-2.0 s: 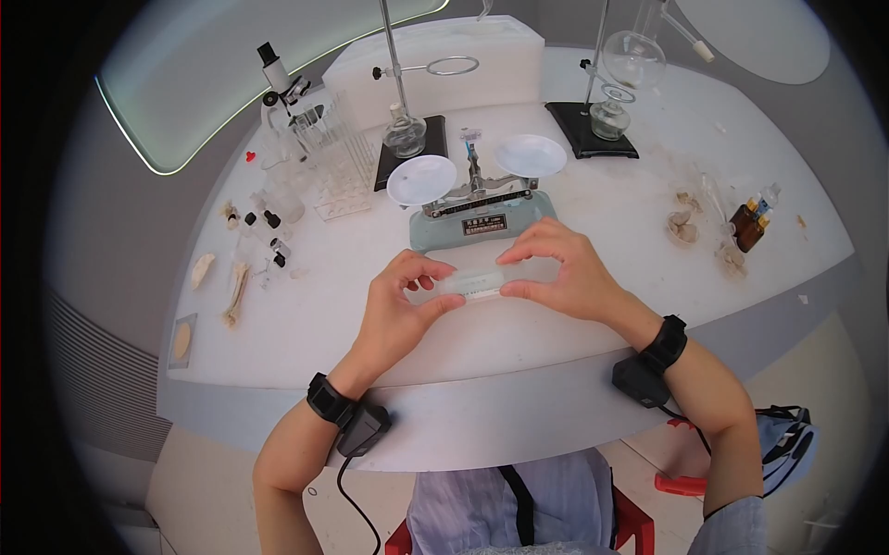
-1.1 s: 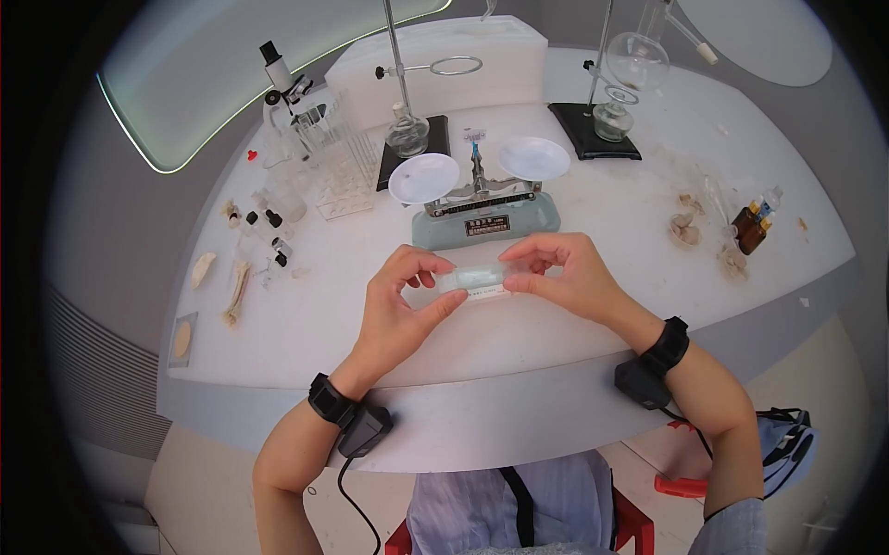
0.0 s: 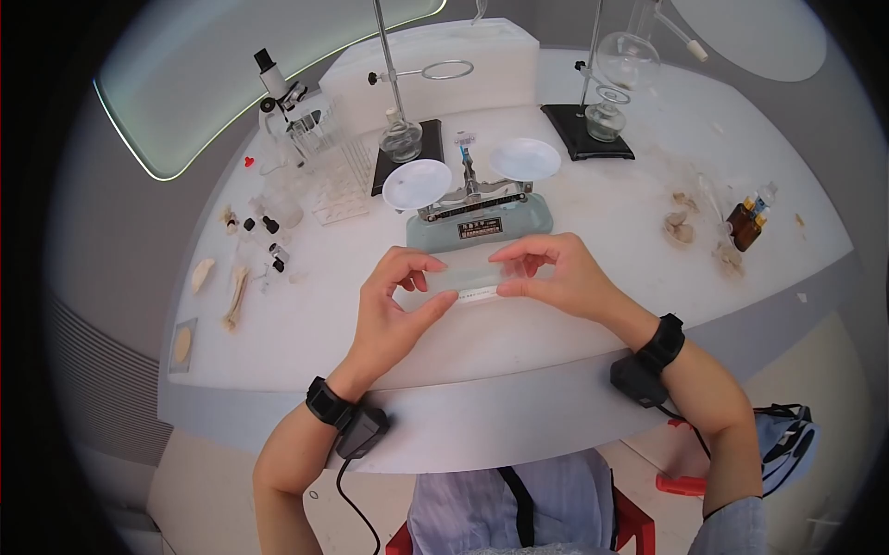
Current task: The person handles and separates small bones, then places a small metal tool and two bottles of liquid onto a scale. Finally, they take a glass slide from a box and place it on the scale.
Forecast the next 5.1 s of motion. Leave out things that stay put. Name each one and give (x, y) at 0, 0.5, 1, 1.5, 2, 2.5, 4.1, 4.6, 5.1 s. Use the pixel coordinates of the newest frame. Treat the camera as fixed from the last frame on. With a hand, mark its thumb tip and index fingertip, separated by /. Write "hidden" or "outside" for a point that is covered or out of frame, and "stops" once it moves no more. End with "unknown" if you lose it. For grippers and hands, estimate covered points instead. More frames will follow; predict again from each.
clear glass slide: (465, 275) (465, 277) (465, 278) (466, 279) (466, 282) (467, 284) (471, 293) stops
left hand: (451, 298)/(440, 271) (450, 299)/(441, 272) (448, 302)/(442, 274) (451, 302)/(444, 276) (450, 304)/(442, 278) (451, 307)/(444, 279) (459, 315)/(455, 289) (459, 315)/(455, 289) (462, 312)/(459, 282)
right hand: (503, 291)/(498, 266) (504, 291)/(501, 266) (504, 292)/(500, 268) (503, 293)/(499, 271) (502, 296)/(497, 270) (502, 297)/(499, 272) (496, 306)/(499, 281) (497, 306)/(504, 289) (494, 305)/(502, 289)

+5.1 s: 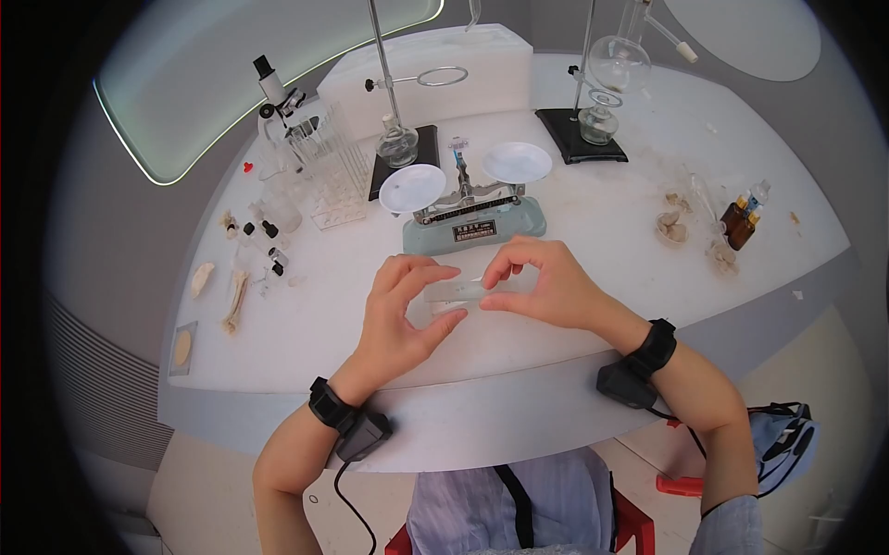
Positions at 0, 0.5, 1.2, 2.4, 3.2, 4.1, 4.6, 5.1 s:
clear glass slide: (458, 294) (465, 312) (458, 305) (463, 303) (462, 304) (462, 291) (466, 286) (468, 286)
left hand: (456, 312)/(453, 283) (452, 321)/(454, 309) (440, 303)/(437, 307) (459, 320)/(457, 289) (456, 321)/(457, 292) (444, 312)/(441, 289) (439, 308)/(436, 276) (441, 311)/(442, 266)
right hand: (488, 305)/(495, 289) (489, 319)/(495, 310) (484, 325)/(479, 292) (487, 313)/(488, 284) (488, 314)/(489, 299) (501, 297)/(502, 283) stops

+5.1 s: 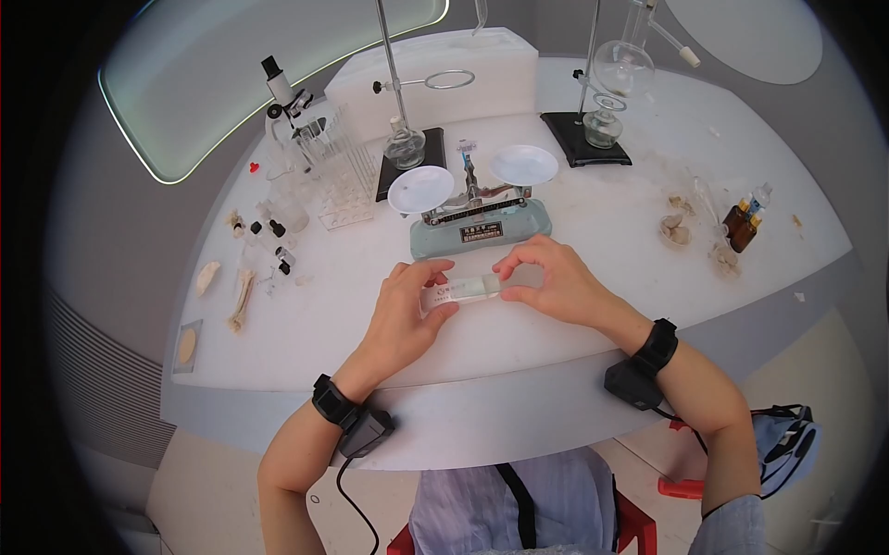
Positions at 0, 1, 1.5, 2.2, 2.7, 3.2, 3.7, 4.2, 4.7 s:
left hand: (448, 310)/(449, 266) (447, 309)/(450, 263) (454, 309)/(453, 273) (450, 309)/(453, 277) (450, 309)/(453, 277) (450, 309)/(453, 277) (448, 310)/(451, 274) (421, 260)/(407, 290) (423, 279)/(400, 310)
right hand: (509, 296)/(507, 277) (507, 297)/(505, 275) (505, 302)/(501, 271) (504, 300)/(500, 272) (505, 300)/(499, 273) (505, 299)/(499, 268) (505, 302)/(498, 267) (501, 279)/(498, 259) (500, 285)/(499, 262)

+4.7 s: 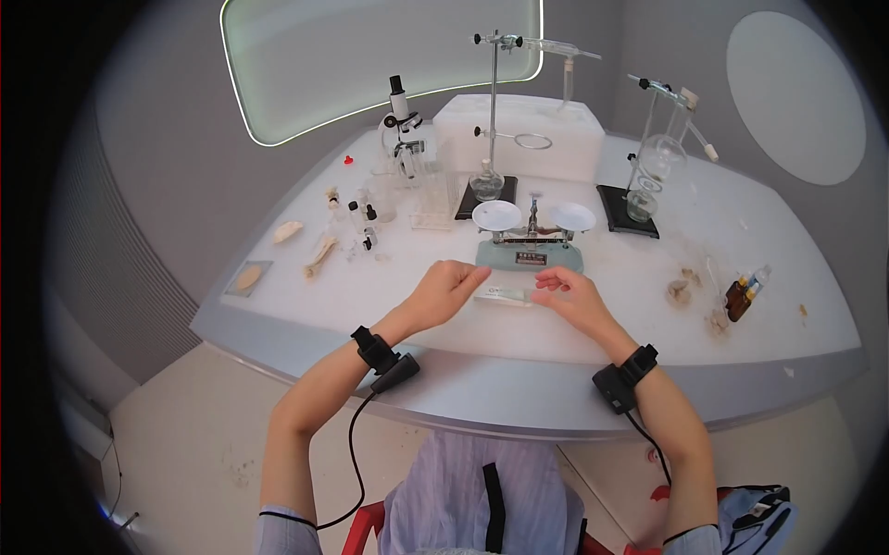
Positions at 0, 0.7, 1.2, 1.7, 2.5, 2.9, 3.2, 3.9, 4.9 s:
left hand: (488, 268)/(463, 288) (359, 223)/(350, 229) (351, 233)/(341, 234) (361, 239)/(352, 240) (359, 223)/(353, 217) (360, 223)/(353, 218) (361, 224)/(355, 219) (367, 225)/(361, 217) (396, 254)/(396, 240)

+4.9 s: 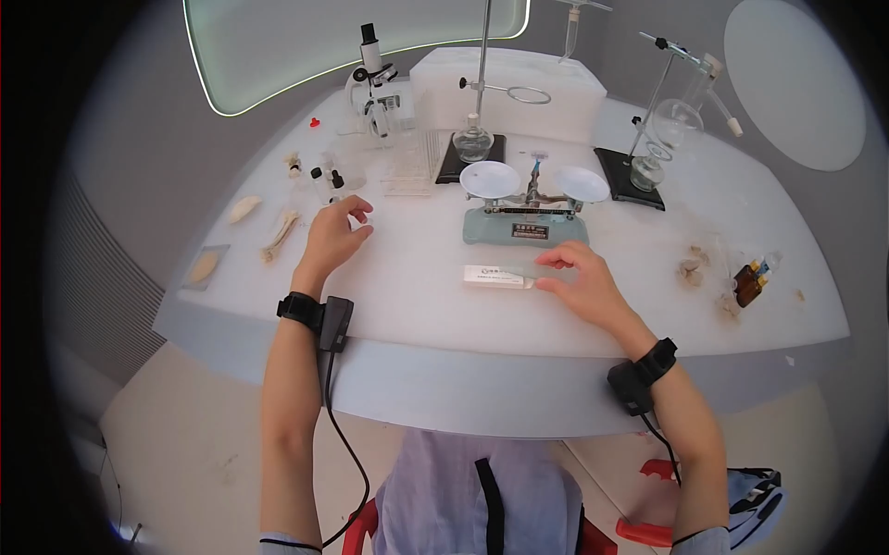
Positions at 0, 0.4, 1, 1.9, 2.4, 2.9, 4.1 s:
left hand: (367, 229)/(366, 213) (309, 208)/(303, 201) (319, 214)/(316, 210) (372, 183)/(372, 176) (518, 283)/(530, 254) (510, 285)/(519, 263) (509, 274)/(515, 246)
right hand: (542, 284)/(543, 263) (543, 283)/(545, 263) (543, 284)/(544, 264) (543, 281)/(548, 261) (546, 285)/(550, 264) (538, 289)/(541, 256) (550, 263)/(546, 266)

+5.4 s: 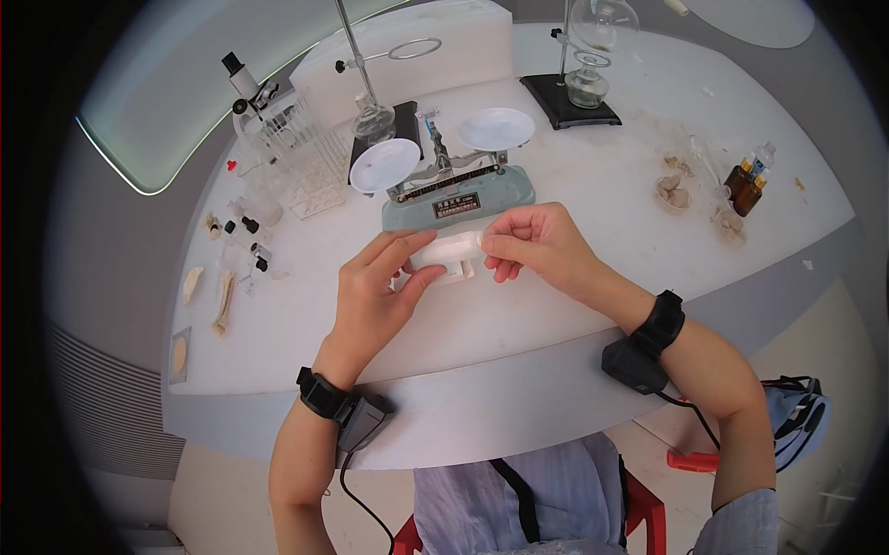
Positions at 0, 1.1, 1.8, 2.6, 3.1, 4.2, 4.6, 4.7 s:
left hand: (437, 271)/(432, 235) (433, 266)/(427, 236) (432, 268)/(435, 227) (439, 273)/(437, 236) (434, 272)/(434, 241) (419, 262)/(420, 237) stops
right hand: (486, 240)/(485, 246) (493, 223)/(477, 239) (480, 251)/(468, 249) (486, 256)/(475, 226) (486, 256)/(477, 227) (489, 239)/(485, 217) stops

